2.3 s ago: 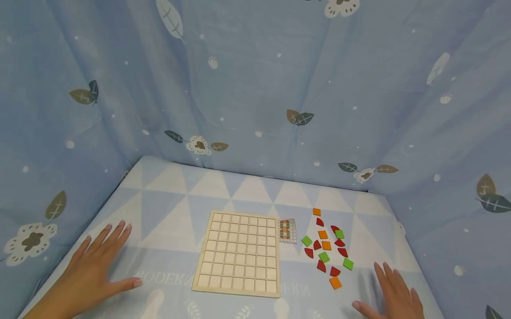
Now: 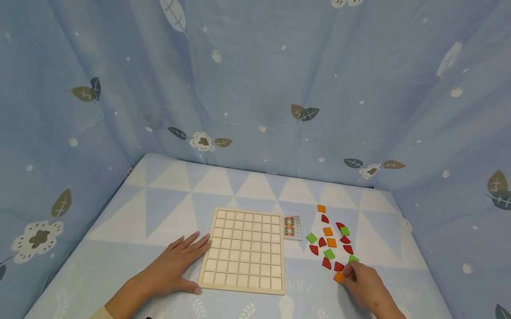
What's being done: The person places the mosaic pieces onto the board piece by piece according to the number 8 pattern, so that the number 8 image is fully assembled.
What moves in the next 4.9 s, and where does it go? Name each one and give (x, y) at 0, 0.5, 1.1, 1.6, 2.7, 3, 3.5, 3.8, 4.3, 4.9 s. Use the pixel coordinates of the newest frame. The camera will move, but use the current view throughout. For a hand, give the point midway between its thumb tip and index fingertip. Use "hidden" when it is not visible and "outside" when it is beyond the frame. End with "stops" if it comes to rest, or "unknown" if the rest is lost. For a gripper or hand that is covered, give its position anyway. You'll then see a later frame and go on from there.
orange square tile: (339, 277) (319, 258) (278, 222) (254, 213) (249, 216) stops
right hand: (340, 280) (321, 257) (279, 222) (255, 212) (248, 215) (249, 215) (263, 216) (276, 220) (308, 234) (320, 257)

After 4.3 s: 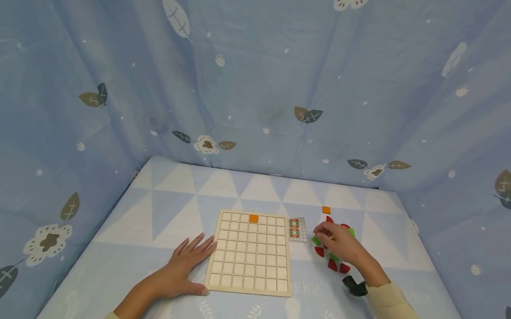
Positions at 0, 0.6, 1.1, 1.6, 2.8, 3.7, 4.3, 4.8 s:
red quarter-circle tile: (332, 265) (332, 265) (332, 263) (333, 263) (328, 258) (293, 228) (269, 216) (262, 217)
right hand: (313, 236) (326, 259) (328, 266) (327, 266) (325, 256) (291, 227) (267, 215) (260, 214)

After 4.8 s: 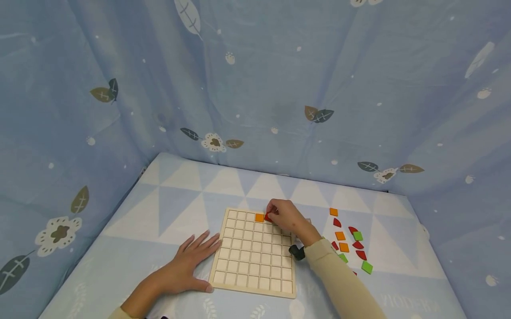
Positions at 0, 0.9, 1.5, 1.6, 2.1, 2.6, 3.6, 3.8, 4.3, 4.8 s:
right hand: (266, 214) (266, 217) (265, 218) (266, 218) (284, 224) (313, 235) (323, 245) stops

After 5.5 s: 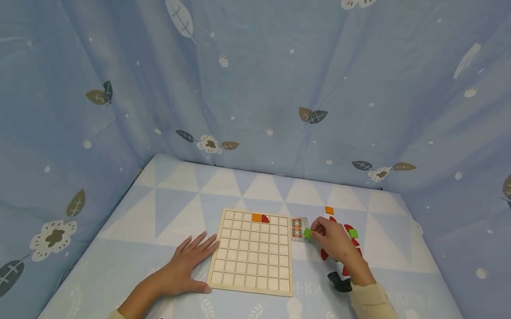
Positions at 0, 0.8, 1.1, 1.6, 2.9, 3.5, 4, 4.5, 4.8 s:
green square tile: (307, 234) (278, 228) (271, 226) (265, 226) stops
right hand: (309, 233) (278, 227) (271, 224) (265, 224) (268, 227) (284, 235) (309, 240) (327, 246) (328, 252)

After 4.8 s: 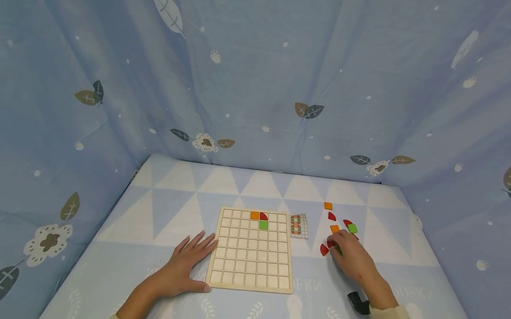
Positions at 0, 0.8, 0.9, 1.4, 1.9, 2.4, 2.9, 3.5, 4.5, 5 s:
red quarter-circle tile: (331, 244) (325, 240) (324, 240) (320, 240) (319, 237) (305, 238) (286, 237) (268, 235) (263, 233) (262, 233)
right hand: (327, 248) (323, 245) (323, 245) (320, 242) (320, 241) (306, 240) (287, 240) (272, 238) (265, 237) (263, 235)

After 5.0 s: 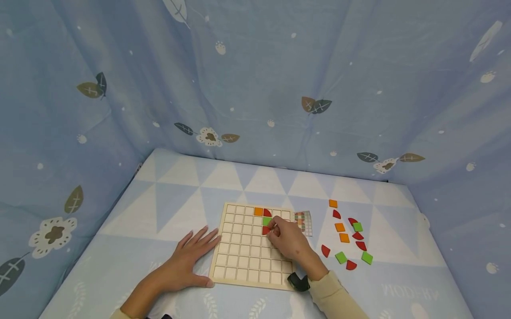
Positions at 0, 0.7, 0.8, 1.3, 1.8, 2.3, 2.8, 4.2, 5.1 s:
orange square tile: (344, 237) (344, 237) (344, 237) (344, 237) (344, 237) (344, 237) (344, 237) (342, 244) (278, 226)
right hand: (266, 232) (265, 235) (268, 237) (302, 239) (335, 250) (338, 257) (338, 256) (344, 245) (280, 225)

